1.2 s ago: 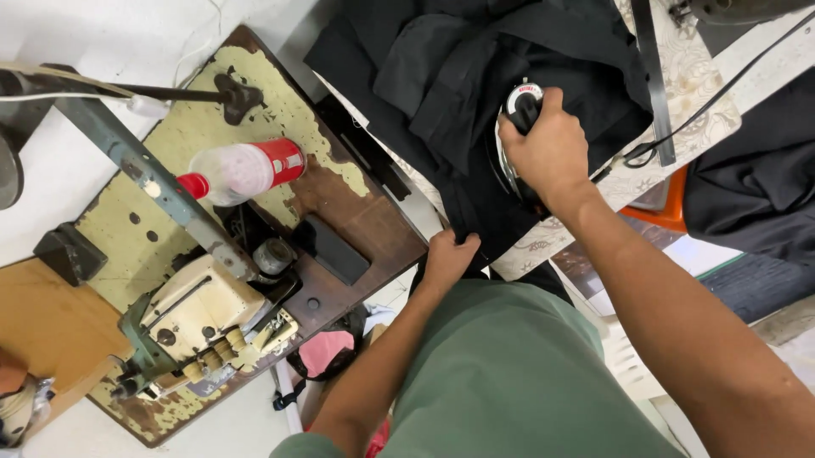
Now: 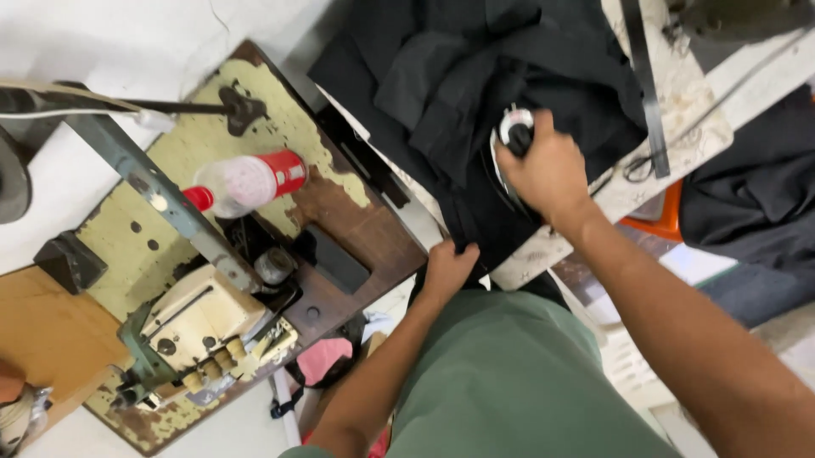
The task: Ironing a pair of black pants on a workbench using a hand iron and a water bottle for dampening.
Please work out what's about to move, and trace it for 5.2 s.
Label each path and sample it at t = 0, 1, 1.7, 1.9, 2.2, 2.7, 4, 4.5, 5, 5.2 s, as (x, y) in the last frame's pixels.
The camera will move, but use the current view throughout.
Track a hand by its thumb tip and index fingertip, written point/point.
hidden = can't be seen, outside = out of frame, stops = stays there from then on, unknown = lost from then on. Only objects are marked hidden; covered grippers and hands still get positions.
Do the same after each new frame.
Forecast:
clothes iron: (517, 158) (503, 145) (512, 142) (534, 180) (539, 174) (536, 178) (554, 206) (567, 225) (573, 157) (566, 162)
black pants: (474, 109) (467, 118) (475, 111) (479, 113) (483, 109) (479, 112) (507, 112) (490, 100) (481, 95) (475, 98)
left hand: (472, 245)/(467, 263) (467, 243)/(463, 263) (468, 244)/(463, 265) (469, 244)/(464, 266) (468, 244)/(461, 267) (469, 244)/(461, 266) (512, 191)/(497, 190) (601, 56)/(618, 54) (598, 52)/(624, 46) (606, 46)/(627, 37)
right hand: (495, 149)/(533, 132) (481, 135)/(514, 116) (489, 133)/(524, 113) (517, 176)/(551, 156) (522, 160)/(558, 147) (520, 168)/(556, 155) (544, 218)/(575, 201) (555, 240)/(579, 209) (560, 175)/(588, 146) (557, 177)/(583, 149)

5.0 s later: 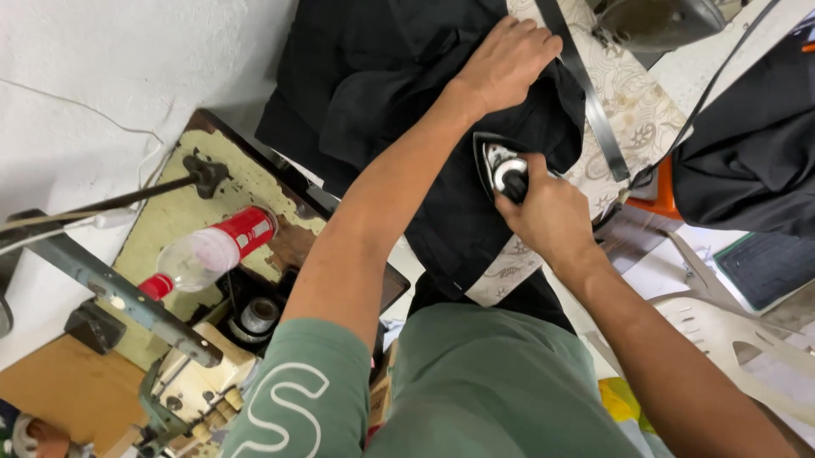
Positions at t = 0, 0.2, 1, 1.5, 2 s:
clothes iron: (512, 181) (506, 186) (462, 182) (489, 230) (479, 198)
left hand: (527, 65)/(550, 56) (534, 58)/(553, 47) (376, 182)/(355, 156) (399, 254)/(386, 237) (394, 265)/(384, 250)
right hand: (501, 200)/(526, 167) (498, 203)/(522, 170) (448, 194)/(475, 164) (481, 246)/(504, 212) (465, 210)/(495, 180)

